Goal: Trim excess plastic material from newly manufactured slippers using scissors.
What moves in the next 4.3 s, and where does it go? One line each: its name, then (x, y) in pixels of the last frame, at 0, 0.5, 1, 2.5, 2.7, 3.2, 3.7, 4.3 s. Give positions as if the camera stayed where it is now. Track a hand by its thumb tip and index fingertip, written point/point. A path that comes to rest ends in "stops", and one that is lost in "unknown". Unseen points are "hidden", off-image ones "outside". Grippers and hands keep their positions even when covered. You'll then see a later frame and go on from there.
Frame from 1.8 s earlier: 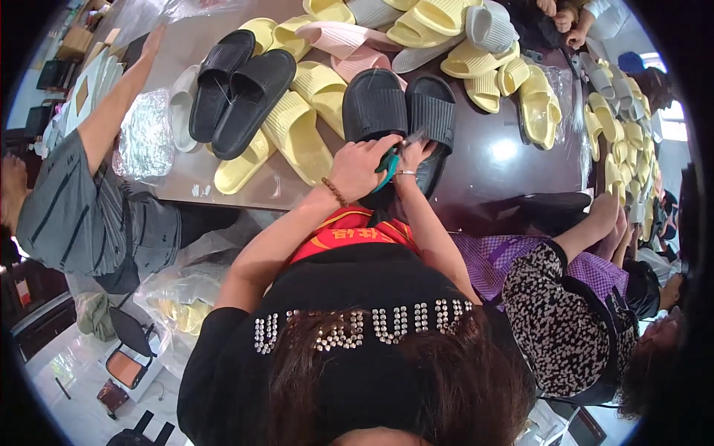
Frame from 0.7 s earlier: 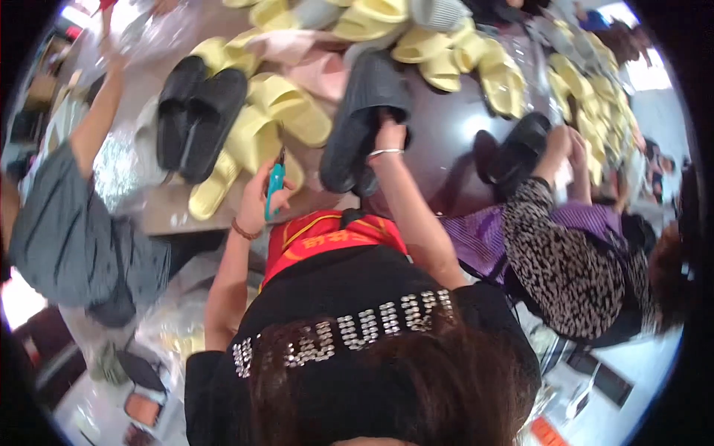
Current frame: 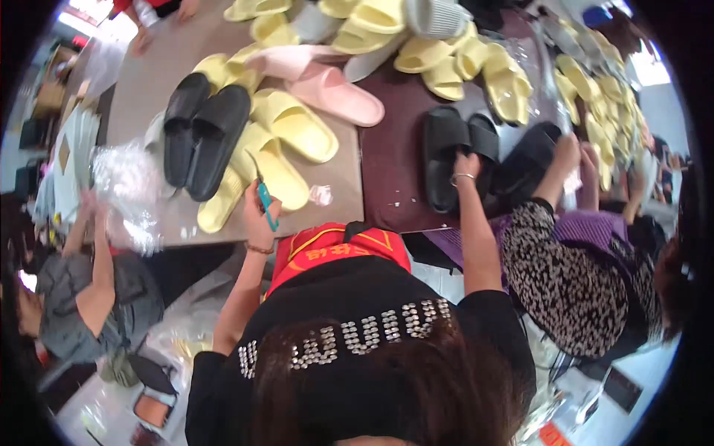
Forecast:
teal-handled scissors: (264, 198) (238, 206) (183, 198) (249, 158) (274, 137) (293, 174) (327, 186) (311, 190)
pair of black slippers: (205, 135) (205, 135) (205, 135) (314, 148) (341, 149) (344, 152) (346, 150) (332, 158)
left hand: (278, 201)/(262, 179) (248, 207)/(227, 194) (191, 197)/(167, 192) (257, 152)/(241, 141) (283, 137)/(267, 123) (302, 172)/(290, 156) (334, 186)/(332, 167) (322, 190)/(318, 171)
right hand: (455, 146)/(465, 155) (463, 152)/(470, 152) (273, 161)/(271, 148) (331, 155)/(330, 137) (350, 153)/(350, 138) (339, 150)/(350, 152) (345, 156)/(358, 151) (334, 166)/(350, 150)

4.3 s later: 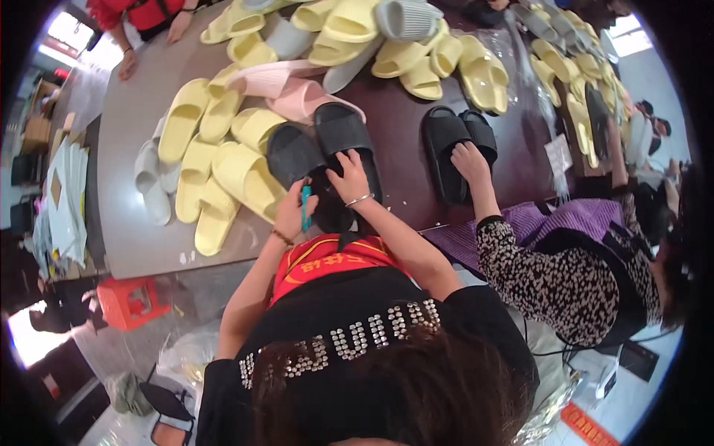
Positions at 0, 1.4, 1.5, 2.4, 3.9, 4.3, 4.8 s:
teal-handled scissors: (306, 201) (328, 189) (322, 192) (307, 199) (302, 167) (300, 166) (312, 196)
pair of black slippers: (324, 167) (358, 167) (359, 166) (365, 133) (370, 143) (373, 142) (360, 167)
left hand: (317, 200)/(311, 182) (333, 191)/(330, 172) (329, 195)/(325, 175) (311, 202)/(303, 171) (301, 178)/(303, 142) (304, 166)/(300, 139) (321, 197)/(317, 177)
right hand: (326, 174)/(340, 157) (357, 161)/(367, 166) (356, 161)/(368, 165) (385, 130)/(377, 136) (383, 154)/(377, 147) (379, 157)/(374, 151) (359, 169)/(372, 171)

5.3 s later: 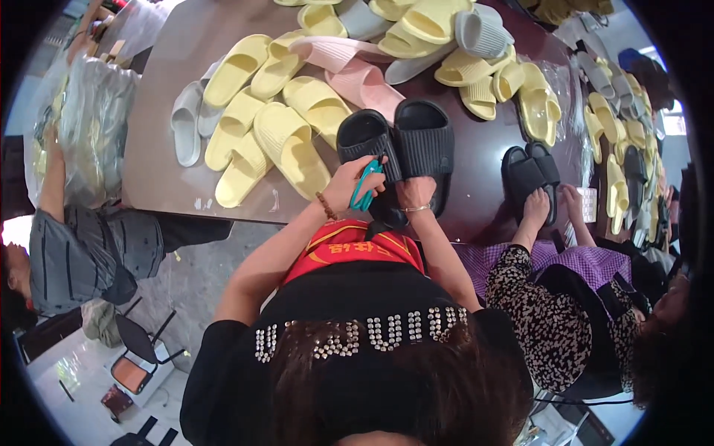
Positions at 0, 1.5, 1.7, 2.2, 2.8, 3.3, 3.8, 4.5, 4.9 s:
teal-handled scissors: (367, 182) (350, 140) (353, 157) (346, 168) (312, 175) (270, 200) (313, 182) (319, 192) (319, 191)
pair of black slippers: (396, 153) (408, 156) (409, 157) (406, 154) (404, 155) (403, 156) (449, 143) (505, 170) (498, 167)
left hand: (383, 177)/(387, 162) (367, 137)/(372, 128) (363, 155)/(361, 140) (355, 167)/(352, 153) (320, 173)/(314, 155) (268, 204)/(265, 190) (321, 184)/(312, 168) (326, 195)/(316, 178) (326, 195)/(318, 177)
right hand: (397, 177)/(405, 174) (403, 172)/(414, 164) (409, 157)/(422, 154) (401, 179)/(406, 174) (333, 197)/(333, 194) (402, 151)/(414, 160) (450, 146)/(456, 153) (508, 166)/(516, 171) (506, 175)/(513, 172)

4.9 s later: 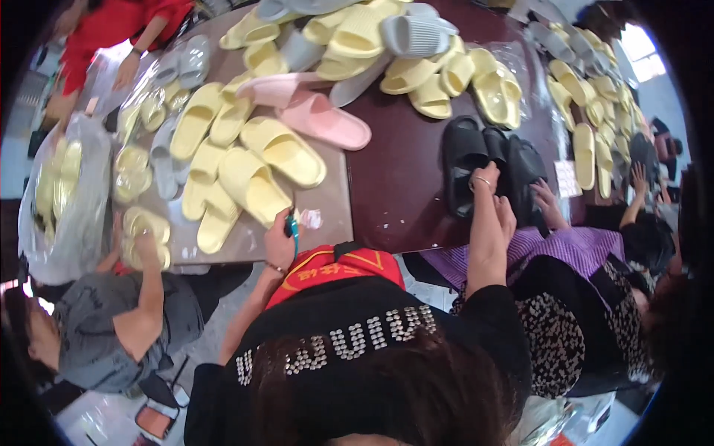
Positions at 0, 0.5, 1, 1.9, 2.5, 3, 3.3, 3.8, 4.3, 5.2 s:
teal-handled scissors: (292, 224) (285, 227) (266, 217) (296, 203) (287, 208) (279, 211) (289, 201) (282, 169) (271, 168) (279, 191)
pair of yellow slippers: (269, 169) (269, 169) (291, 179) (330, 175) (335, 171) (362, 170) (351, 175) (344, 183) (345, 181) (352, 181)
left hand: (299, 227)/(289, 211) (292, 230)/(280, 217) (272, 217)/(254, 210) (303, 202)/(287, 189) (288, 214)/(283, 197) (287, 208)/(280, 190) (297, 197)/(286, 176) (293, 173)/(281, 154) (286, 166)/(273, 150) (277, 199)/(277, 172)
right hand: (483, 170)/(490, 166) (455, 166)/(474, 158) (316, 180)/(322, 164) (370, 211)/(380, 192) (324, 167)/(344, 158) (376, 169)/(372, 164) (365, 178)/(366, 166) (360, 187)/(360, 170) (361, 184)/(360, 169) (365, 183)/(373, 165)

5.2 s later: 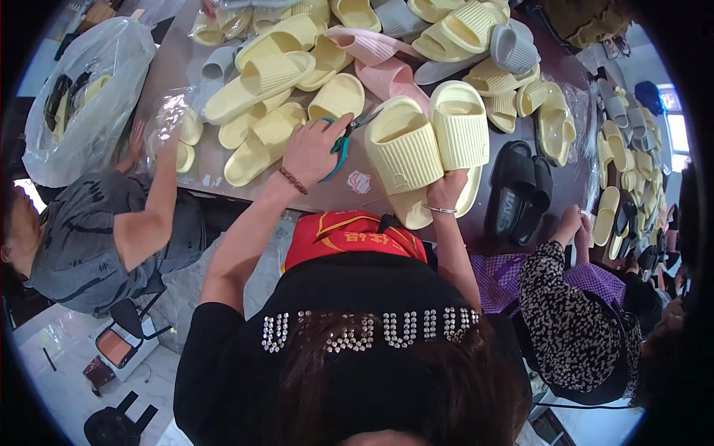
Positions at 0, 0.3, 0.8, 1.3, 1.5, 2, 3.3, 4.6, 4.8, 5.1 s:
teal-handled scissors: (345, 137) (346, 130) (347, 140) (338, 132) (343, 131) (336, 127) (349, 124) (319, 162) (321, 164) (328, 169)
pair of yellow slippers: (426, 151) (428, 139) (430, 143) (427, 138) (416, 147) (398, 157) (439, 131) (401, 153) stops
left hand: (339, 145)/(349, 116) (336, 134)/(349, 111) (339, 140)/(349, 115) (339, 142)/(353, 116) (345, 132)/(359, 110) (343, 138)/(350, 109) (364, 125)/(356, 104) (330, 166)/(323, 147) (330, 168)/(325, 149) (339, 174)/(332, 156)
right hand: (431, 159)/(444, 144) (431, 158)/(443, 140) (429, 161)/(439, 145) (425, 166)/(428, 146) (416, 174)/(417, 147) (402, 174)/(399, 152) (447, 136)/(450, 133) (409, 162)/(417, 164) (409, 163)/(418, 164) (420, 177)/(425, 173)

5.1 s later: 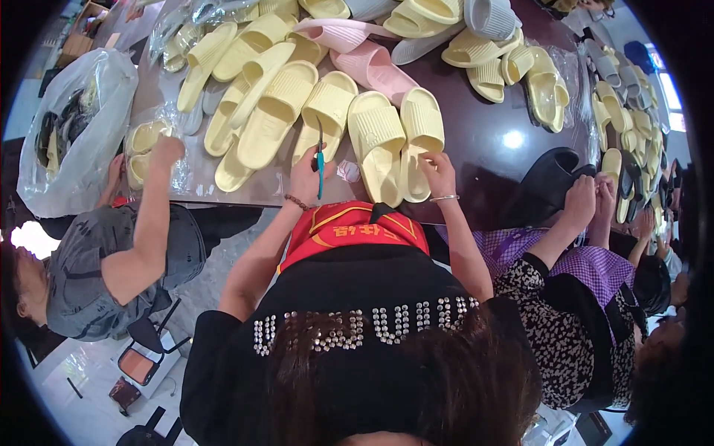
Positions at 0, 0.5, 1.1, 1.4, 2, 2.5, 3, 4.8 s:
teal-handled scissors: (320, 163) (353, 167) (325, 176) (325, 172) (327, 178) (309, 186) (268, 151) (375, 176)
pair of yellow slippers: (396, 145) (402, 141) (519, 121) (552, 120) (559, 111) (567, 125) stops
yellow slipper: (326, 115) (326, 115) (326, 115) (326, 115) (326, 115) (329, 124) (381, 140) (395, 141)
yellow slipper: (277, 114) (277, 114) (277, 114) (277, 114) (277, 114) (277, 114) (283, 131) (312, 129)
left hand: (332, 167)/(323, 148) (361, 172)/(353, 152) (335, 181)/(328, 159) (336, 179)/(326, 157) (335, 180)/(326, 161) (317, 188)/(305, 171) (271, 156)/(262, 135) (374, 182)/(376, 163)
right hand: (418, 158)/(423, 152) (400, 145)/(406, 147) (514, 119)/(512, 119) (544, 116)/(543, 116) (555, 110)/(567, 111) (353, 129)/(358, 105) (406, 139)/(406, 118) (679, 258)/(679, 255)

